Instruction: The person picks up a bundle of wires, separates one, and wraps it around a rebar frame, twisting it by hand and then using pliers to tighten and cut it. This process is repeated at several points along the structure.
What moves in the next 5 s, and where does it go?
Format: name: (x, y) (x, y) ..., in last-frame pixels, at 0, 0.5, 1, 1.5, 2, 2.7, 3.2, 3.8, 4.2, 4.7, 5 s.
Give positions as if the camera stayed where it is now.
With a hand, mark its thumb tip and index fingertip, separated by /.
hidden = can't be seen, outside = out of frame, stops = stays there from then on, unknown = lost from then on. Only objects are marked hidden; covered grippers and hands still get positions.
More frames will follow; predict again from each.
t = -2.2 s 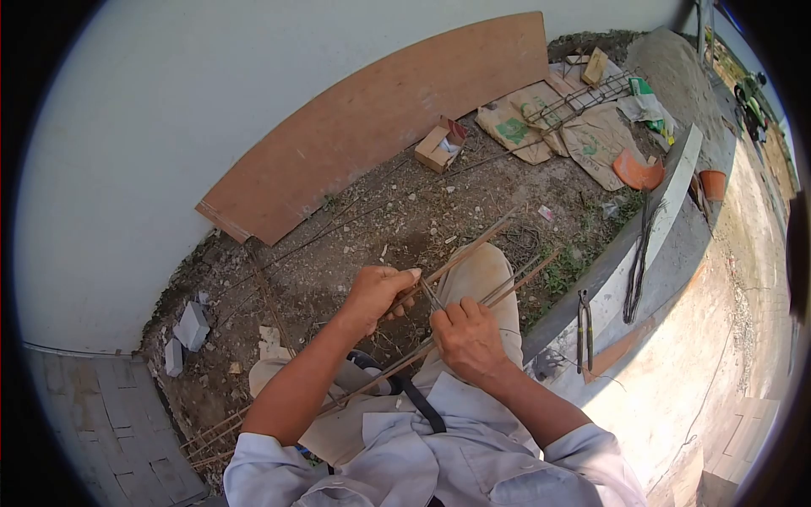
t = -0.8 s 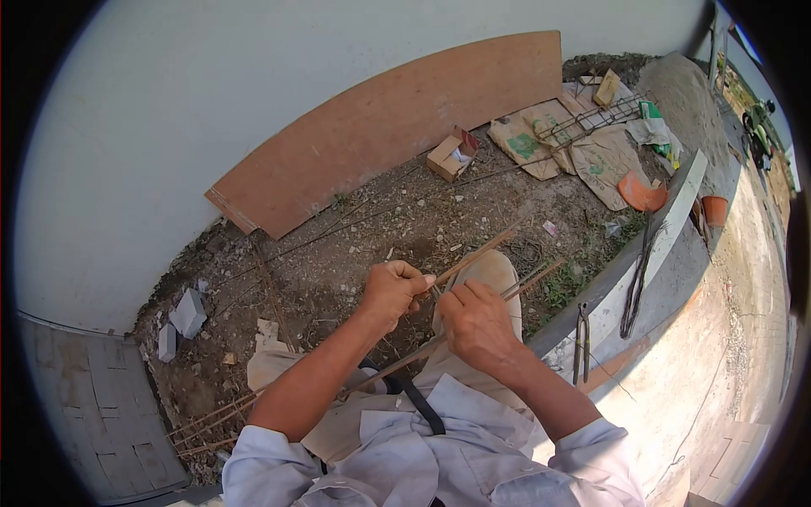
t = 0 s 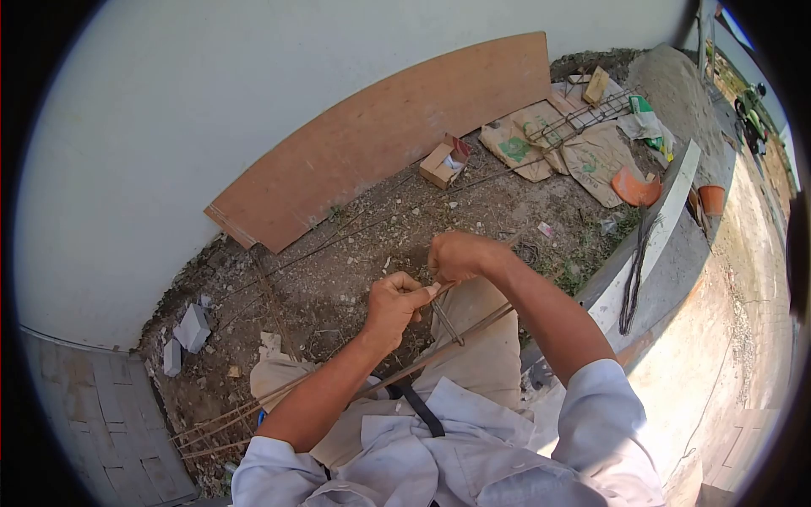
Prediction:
long rusty rebar frame: (342, 371) (343, 372) (336, 379) (335, 377) (337, 379) (334, 383) (346, 377) (337, 386) (335, 391) (333, 386) (329, 385)
long-handled steel pliers: (572, 336) (572, 336) (572, 336) (572, 336) (572, 336) (572, 336) (572, 336) (582, 337) (606, 297) (468, 254) (433, 254)
thin strand of tie wire: (437, 273) (445, 284) (444, 296) (444, 295) (451, 299) (483, 171) (499, 270) (465, 273) (461, 276) (478, 273) (466, 265)
left hand: (432, 290)/(422, 295) (433, 287)/(423, 289) (434, 295)/(423, 298) (435, 294)/(424, 298) (436, 299)/(428, 301) (436, 305)/(431, 309) (430, 288)/(424, 304) (429, 285)/(426, 303) (420, 282)/(421, 301) (425, 293)/(432, 310) (422, 294)/(436, 297)
right hand: (444, 284)/(446, 277) (468, 301)/(458, 285) (455, 316)/(454, 308) (456, 317)/(454, 301) (460, 323)/(463, 317) (464, 293)/(467, 290) (533, 260)/(542, 243) (576, 357)/(590, 348) (595, 311)/(592, 306) (521, 238)/(480, 214) (481, 234)/(438, 223)

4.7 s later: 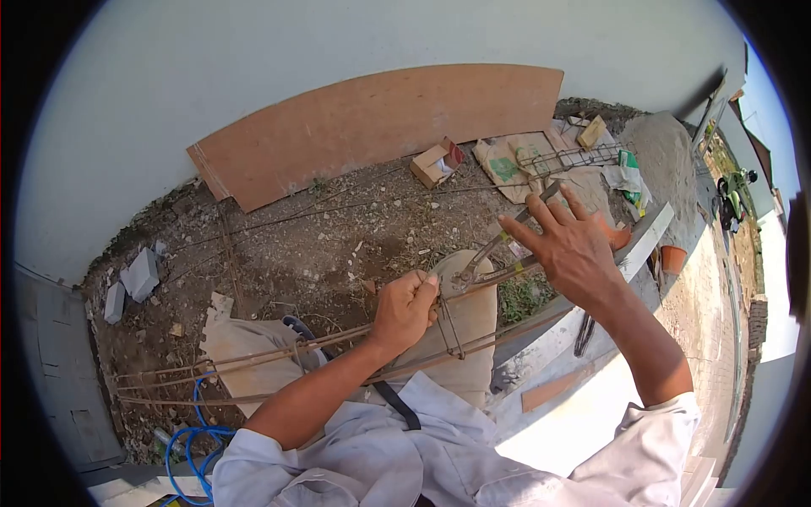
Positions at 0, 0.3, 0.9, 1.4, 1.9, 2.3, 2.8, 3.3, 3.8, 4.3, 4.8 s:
long-handled steel pliers: (504, 246) (471, 241) (438, 231) (488, 267) (470, 247) (458, 235) (490, 238) (466, 262) (478, 244) (453, 253) (482, 231)
thin strand of tie wire: (488, 269) (480, 259) (459, 243) (491, 260) (537, 220) (587, 173) (602, 178) (472, 126) (505, 130) (551, 120) (531, 113)
left hand: (434, 278)/(435, 296) (428, 279)/(437, 284) (432, 279)/(438, 263) (433, 277)/(439, 265) (501, 282)/(479, 258) (496, 267)/(485, 261) (514, 252)/(495, 237) (506, 270)/(496, 259) (507, 261)/(481, 222) (493, 252)/(490, 238) (511, 257)/(494, 234)
right hand: (537, 245)/(508, 215) (501, 233)/(464, 214) (449, 213)/(449, 197) (511, 247)/(517, 242) (484, 238)/(496, 237) (457, 199)/(462, 191) (509, 232)/(512, 230) (487, 221)/(492, 214) (491, 224)/(501, 222) (466, 219)/(465, 204) (497, 212)/(503, 205)

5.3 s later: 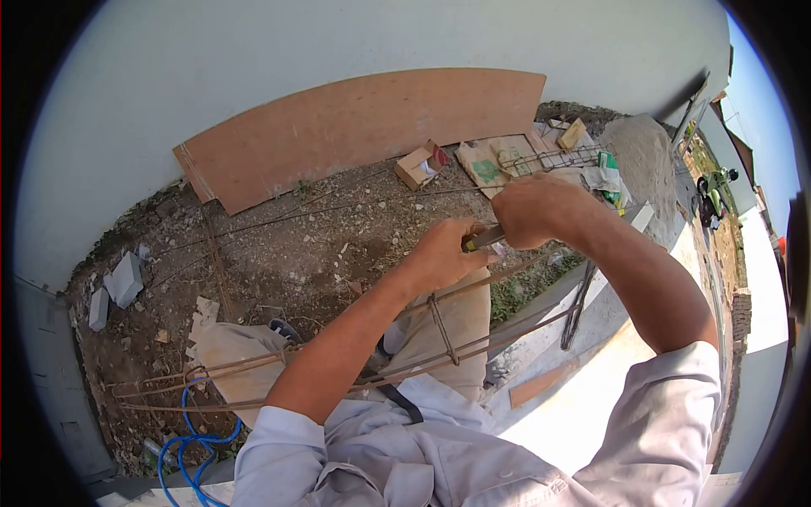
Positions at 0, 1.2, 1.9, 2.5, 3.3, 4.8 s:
long rusty rebar frame: (314, 365) (352, 349) (358, 349) (338, 355) (302, 374) (315, 371)
long-handled steel pliers: (482, 238) (575, 325) (530, 337) (526, 344) stops
thin strand of tie wire: (558, 184) (582, 311) (586, 301) (590, 290) hidden hidden
left hand: (490, 266)/(479, 230) (471, 303)/(476, 283) (476, 301)/(480, 285) (477, 302)/(473, 280) (176, 374)/(168, 370) (134, 402)/(139, 408)
right hand: (525, 229)/(522, 230) (574, 351)/(576, 337) (529, 351)/(534, 353) (588, 314)/(584, 313) (514, 295)/(513, 291) (487, 293)/(482, 304)

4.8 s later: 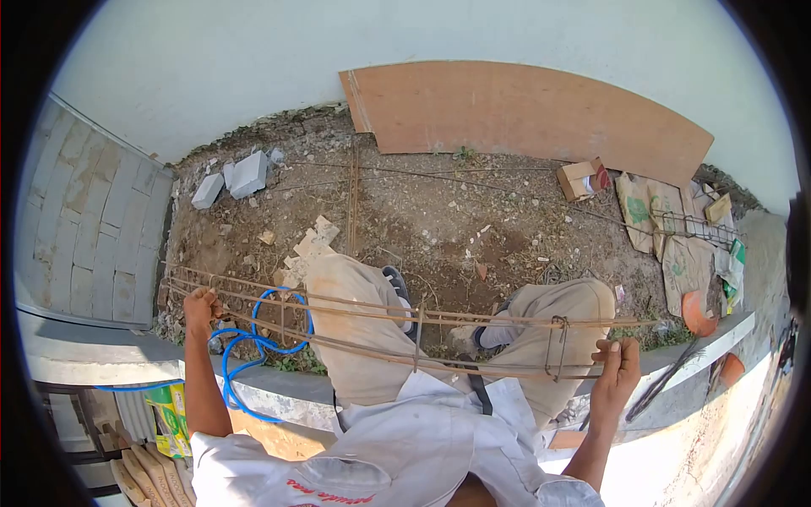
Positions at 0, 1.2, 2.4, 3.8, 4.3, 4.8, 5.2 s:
long rusty rebar frame: (418, 337) (502, 329) (451, 316) (444, 317) stops
thin strand of tie wire: hidden hidden (683, 271) (487, 357) (479, 359) (458, 356) (438, 328)
left hand: (212, 289)/(214, 296) (238, 284)/(238, 296) (306, 304)/(298, 302) (451, 309)/(453, 298) (425, 305)/(425, 300) (424, 289)/(424, 289) (426, 275)/(413, 282)
right hand: (619, 342)/(609, 350) (648, 312)/(638, 319) (693, 295)/(693, 288) (494, 360)/(492, 355) (488, 360)/(484, 356) (464, 363)/(455, 366) (445, 339)/(436, 350)

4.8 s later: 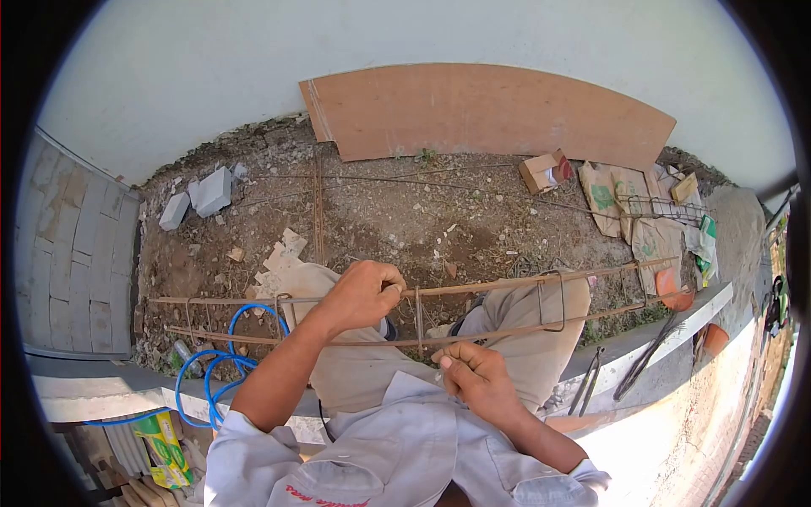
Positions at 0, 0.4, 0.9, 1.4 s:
thin strand of tie wire: (437, 354) (415, 328) (414, 311) (419, 301)
left hand: (396, 292)/(397, 291) (397, 278)/(385, 285) (412, 289)/(407, 293) (420, 290)/(416, 288)
right hand: (444, 360)/(436, 364) (423, 338)/(415, 350) (411, 326)/(402, 335) (417, 322)/(421, 319)

